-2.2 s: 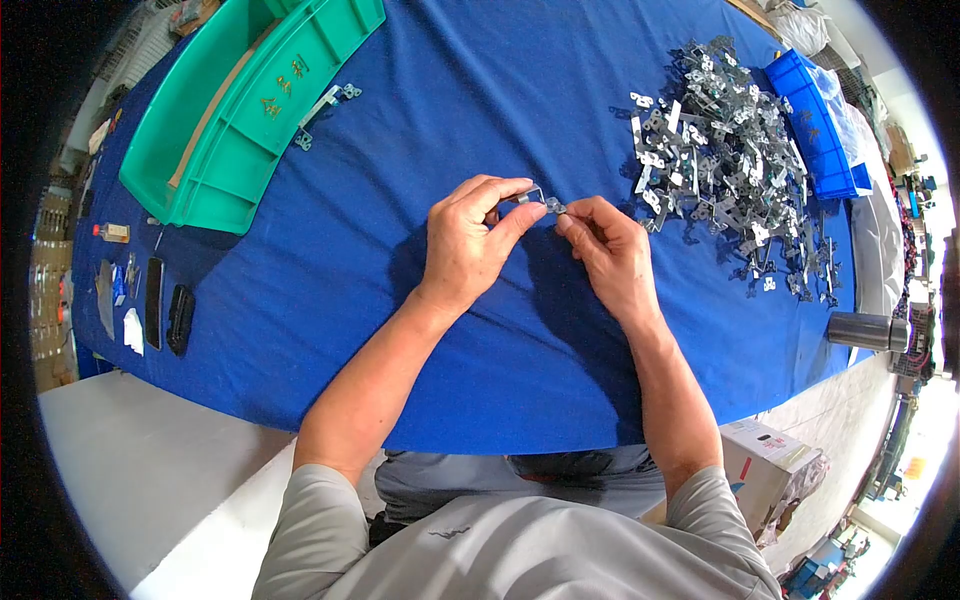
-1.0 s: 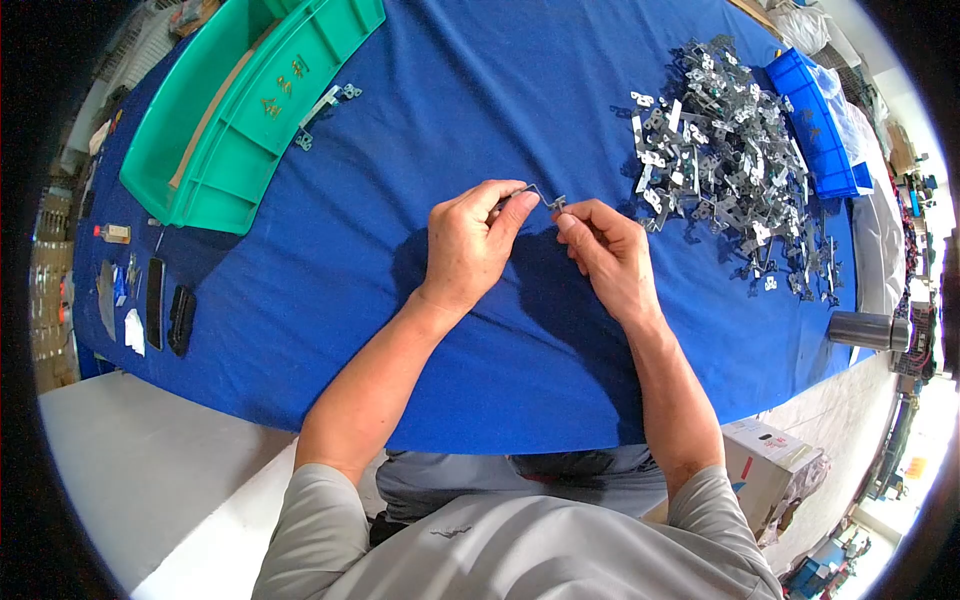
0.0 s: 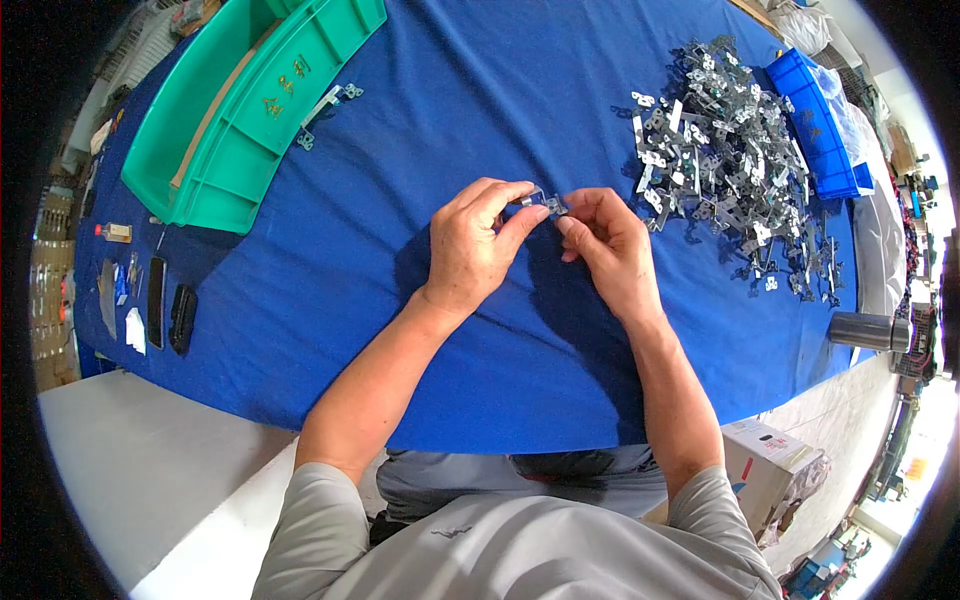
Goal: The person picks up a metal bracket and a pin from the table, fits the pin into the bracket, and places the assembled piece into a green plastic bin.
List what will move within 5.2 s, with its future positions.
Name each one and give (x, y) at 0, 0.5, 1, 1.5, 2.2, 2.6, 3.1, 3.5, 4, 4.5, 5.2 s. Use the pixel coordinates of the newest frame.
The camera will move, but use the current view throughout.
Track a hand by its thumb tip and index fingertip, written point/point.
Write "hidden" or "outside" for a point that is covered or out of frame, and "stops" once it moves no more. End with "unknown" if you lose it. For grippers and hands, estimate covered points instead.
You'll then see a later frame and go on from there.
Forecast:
bent metal bracket: (530, 198) (519, 189) (520, 191) (534, 203) (520, 190) (529, 199) (520, 188) (520, 191) (530, 200) (541, 213) (507, 218)
small metal pin: (559, 204) (584, 191) (565, 206) (556, 208) (562, 205) (564, 205) (580, 196) (563, 206) (563, 209) (579, 200) (549, 214)
left hand: (540, 211)/(531, 189) (532, 198)/(522, 184) (534, 196)/(524, 184) (543, 217)/(537, 193) (533, 196)/(525, 186) (542, 213)/(534, 188) (531, 195)/(523, 191) (533, 193)/(525, 192) (542, 213)/(534, 187) (548, 224)/(546, 199) (508, 186)/(519, 169)
right hand: (564, 214)/(563, 210) (584, 205)/(575, 208) (565, 216)/(563, 224) (561, 218)/(560, 212) (564, 217)/(558, 219) (566, 215)/(563, 215) (576, 207)/(572, 216) (563, 218)/(560, 221) (566, 215)/(568, 217) (591, 204)/(595, 201) (555, 228)/(553, 230)

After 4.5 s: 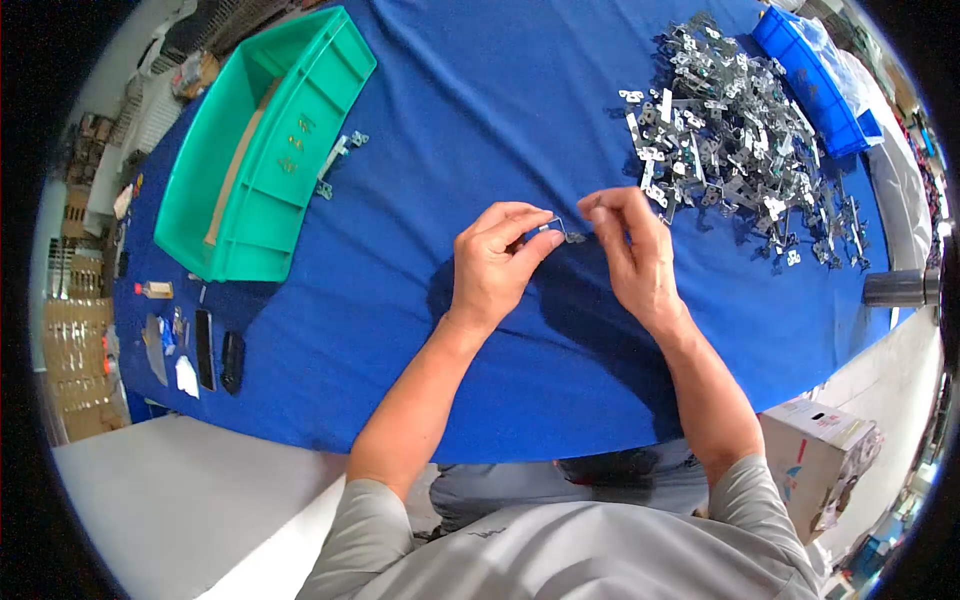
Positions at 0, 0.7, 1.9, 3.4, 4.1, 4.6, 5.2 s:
bent metal bracket: (546, 228) (515, 238) (549, 221) (534, 218) (561, 234) (533, 213) (555, 225)
small metal pin: (579, 210) (554, 227) (565, 220) (563, 223) (574, 216) (563, 220) (570, 215)
left hand: (555, 237)/(548, 214) (511, 208)/(519, 189) (536, 219)/(539, 201) (521, 209)/(530, 203) (547, 228)/(552, 214) (519, 207)/(526, 202) (542, 224)/(546, 208)
right hand: (591, 212)/(594, 208) (561, 240)/(561, 241) (576, 223)/(564, 218) (570, 232)/(564, 234) (579, 222)/(571, 232) (571, 229)/(566, 238) (582, 219)/(569, 225)

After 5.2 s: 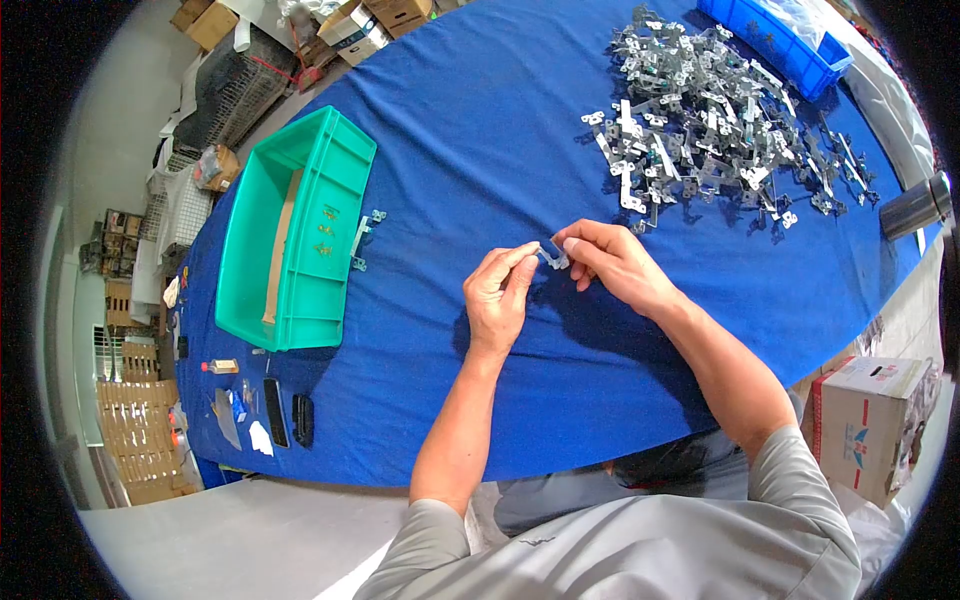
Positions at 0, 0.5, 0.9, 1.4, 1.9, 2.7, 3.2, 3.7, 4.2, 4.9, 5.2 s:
bent metal bracket: (546, 256) (527, 248) (528, 250) (541, 252) (542, 257) (542, 251) (546, 259) (534, 250) (536, 248) (528, 247) (528, 246)
small metal pin: (557, 244) (555, 244) (553, 250) (554, 245) (569, 222) (555, 244) (574, 219) (551, 253) stops
left hand: (534, 258)/(535, 244) (512, 248)/(520, 240) (515, 249)/(522, 242) (528, 255)/(529, 244) (529, 256)/(535, 248) (530, 254)/(531, 243) (532, 256)/(537, 247) (522, 254)/(528, 241) stops
right hand: (566, 245)/(559, 253) (561, 251)/(561, 258) (563, 257)/(566, 260) (564, 249)/(561, 253) (571, 237)/(571, 247) (564, 249)/(559, 250) (575, 226)/(574, 237) (559, 260)/(560, 263) (563, 251)/(564, 254) (557, 261)/(560, 263) (560, 259)/(564, 257)

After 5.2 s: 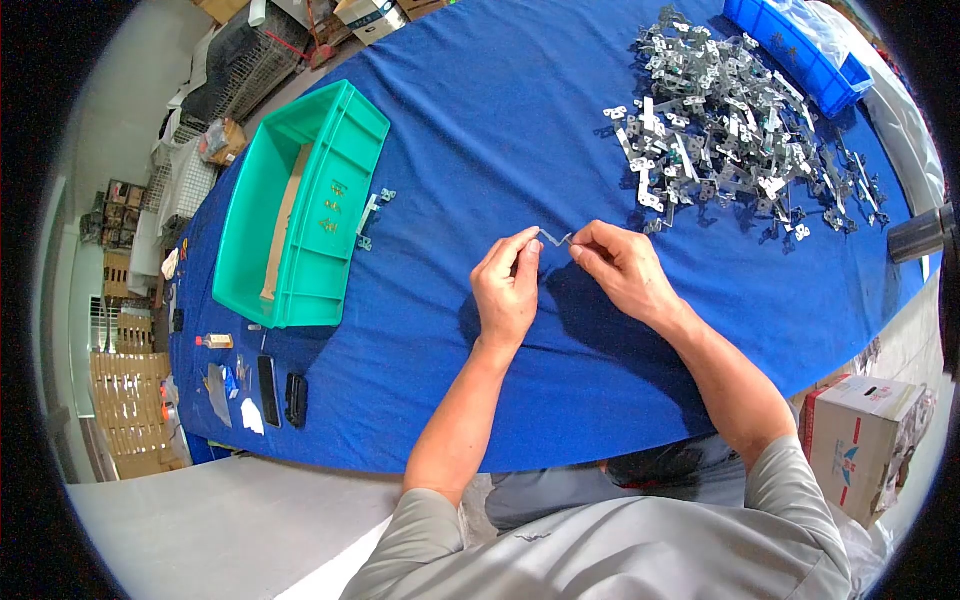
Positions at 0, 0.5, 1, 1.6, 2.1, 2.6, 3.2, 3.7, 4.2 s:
bent metal bracket: (543, 235) (553, 240) (562, 246) (545, 238) (550, 240) (549, 240) (544, 237) (559, 242) (535, 241)
small metal pin: (570, 242) (571, 237) (586, 220) (567, 246) (574, 244) (588, 215) (571, 244) (571, 244) (582, 231)
right hand: (575, 251)/(579, 249) (575, 252)/(570, 246) (590, 227)/(590, 228) (574, 254)/(577, 252) (578, 250)/(581, 237) (587, 229)/(585, 237) (575, 248)/(584, 247) (577, 250)/(578, 250) (587, 233)/(591, 234)

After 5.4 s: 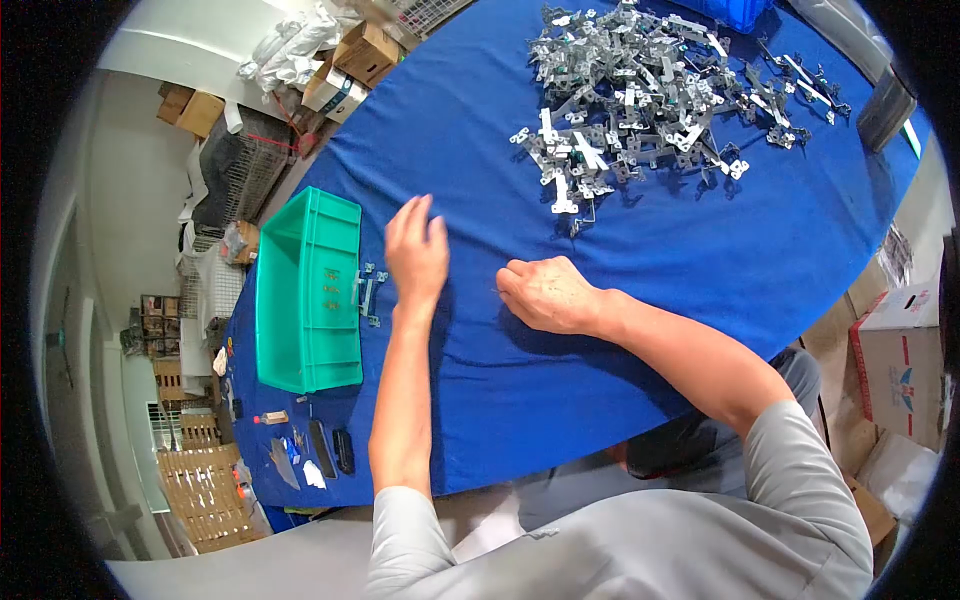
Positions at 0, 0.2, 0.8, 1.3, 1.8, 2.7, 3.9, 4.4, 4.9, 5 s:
small metal pin: (497, 291) (499, 290) hidden hidden hidden (496, 260) (503, 263) (501, 252) (503, 264) (504, 262)
bent metal bracket: (546, 124) (546, 124) (538, 114) (541, 116) (541, 112) (479, 292) (491, 272) (476, 265) (479, 269) (483, 269)
left hand: (437, 219)/(425, 197) (554, 157)/(536, 143) (544, 135)/(535, 118) (553, 119)/(544, 107) (540, 126)/(552, 106) (468, 269)/(469, 255) (483, 273)/(483, 261) (468, 267)/(478, 259) (471, 269)/(475, 258) (475, 273)/(477, 260)
right hand: (506, 296)/(516, 289) (511, 294)/(518, 287) (516, 296)/(518, 285) (519, 297)/(519, 289) (517, 295)/(518, 286) (503, 266)/(506, 268) (505, 259)/(500, 258) (505, 257)/(508, 263) (505, 269)/(512, 272) (508, 268)/(513, 270)

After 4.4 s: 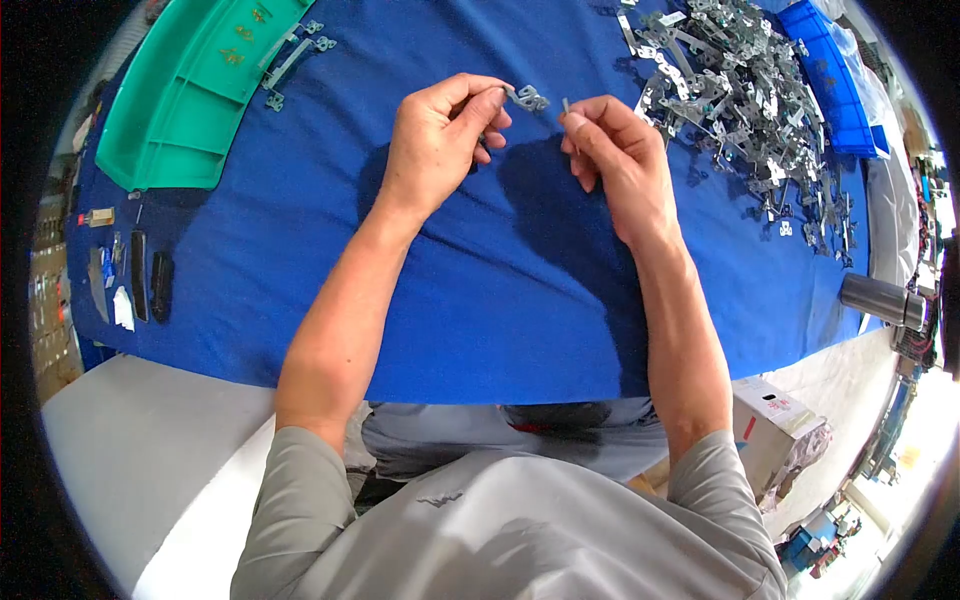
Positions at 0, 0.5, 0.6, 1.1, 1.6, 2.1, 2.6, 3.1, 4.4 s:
small metal pin: (566, 106) (548, 121) (549, 120) (554, 121) (555, 112) (543, 126) stops
bent metal bracket: (513, 96) (518, 105) (525, 109) (542, 134) (516, 103) (511, 110) (497, 114) (498, 120) (494, 112)
left hand: (501, 92)/(513, 91) (507, 97)/(516, 87) (512, 106)/(520, 92) (530, 128)/(535, 111) (503, 94)/(512, 93) (496, 102)/(506, 102) (487, 99)/(498, 98) (490, 104)/(500, 101) (483, 99)/(491, 98)
right hand: (570, 117)/(559, 125) (552, 129)/(549, 138) (553, 130)/(549, 136) (561, 123)/(549, 133) (558, 124)/(549, 133) (544, 136)/(544, 142) (552, 131)/(548, 136) (553, 140)/(550, 141) (552, 139)/(550, 140)

